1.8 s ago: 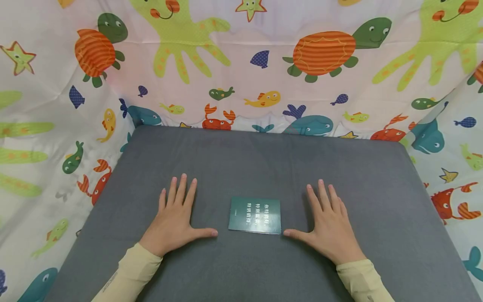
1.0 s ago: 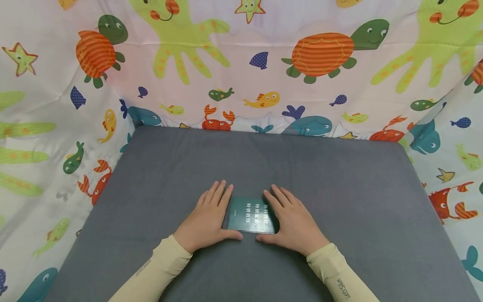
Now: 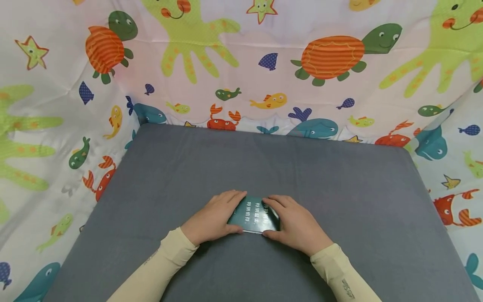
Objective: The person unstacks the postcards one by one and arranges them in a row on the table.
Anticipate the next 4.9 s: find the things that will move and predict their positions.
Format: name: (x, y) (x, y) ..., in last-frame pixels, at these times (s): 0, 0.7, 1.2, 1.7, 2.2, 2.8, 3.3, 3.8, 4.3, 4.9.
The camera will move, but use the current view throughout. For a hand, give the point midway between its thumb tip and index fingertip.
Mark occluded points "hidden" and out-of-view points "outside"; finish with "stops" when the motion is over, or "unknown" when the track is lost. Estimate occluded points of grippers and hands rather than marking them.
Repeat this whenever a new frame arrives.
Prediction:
green postcard with three lines of bold white text: (254, 215) (191, 183) (167, 178) stops
white postcard with red text: hidden (237, 216) (237, 216) (237, 216) (237, 216) (257, 216) (256, 215) (237, 198) (218, 183) (214, 181)
left hand: (247, 210) (189, 180) (169, 175) (167, 173) (216, 196) (247, 212) (246, 210) (230, 193) (213, 180) (208, 179)
right hand: (264, 214) (205, 183) (183, 178) (182, 176) (229, 191) (269, 217) (268, 216) (251, 198) (234, 183) (229, 182)

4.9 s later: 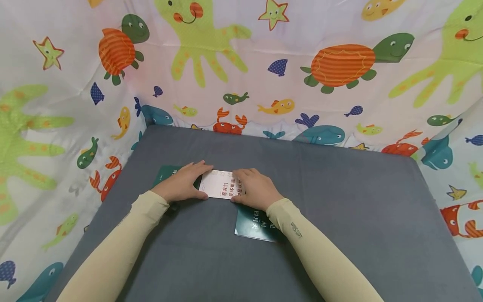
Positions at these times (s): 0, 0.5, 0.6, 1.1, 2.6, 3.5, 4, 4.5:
teal postcard with large white characters: (257, 224) (257, 224) (257, 224) (260, 221) (268, 222) (274, 189) stops
left hand: (213, 182) (213, 181) (215, 182) (252, 215) (258, 216) (264, 185) stops
right hand: (234, 186) (234, 185) (237, 183) (268, 213) (274, 220) (279, 188) stops

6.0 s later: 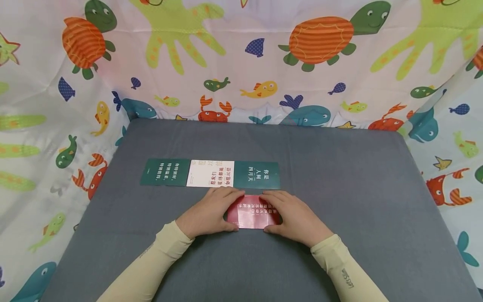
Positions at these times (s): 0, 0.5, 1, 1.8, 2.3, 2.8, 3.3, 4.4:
red postcard: (253, 211) (275, 199) (301, 175) stops
left hand: (245, 209) (266, 197) (290, 173) (294, 174) unknown
right hand: (263, 211) (284, 199) (308, 176) (312, 175) (313, 175) (313, 175) (299, 180) (265, 212)

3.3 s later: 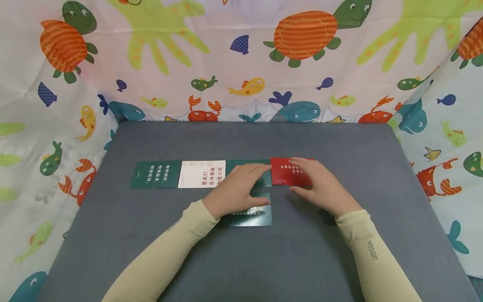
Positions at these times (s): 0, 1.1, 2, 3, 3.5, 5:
green postcard with two lines of small white text: (248, 214) (245, 209) (245, 208) (245, 208) (246, 208) (350, 170)
left hand: (272, 185) (239, 207) (240, 208) (239, 208) (242, 207) (338, 170)
right hand: (290, 177) (257, 210) (258, 209) (258, 209) (259, 208) (348, 169)

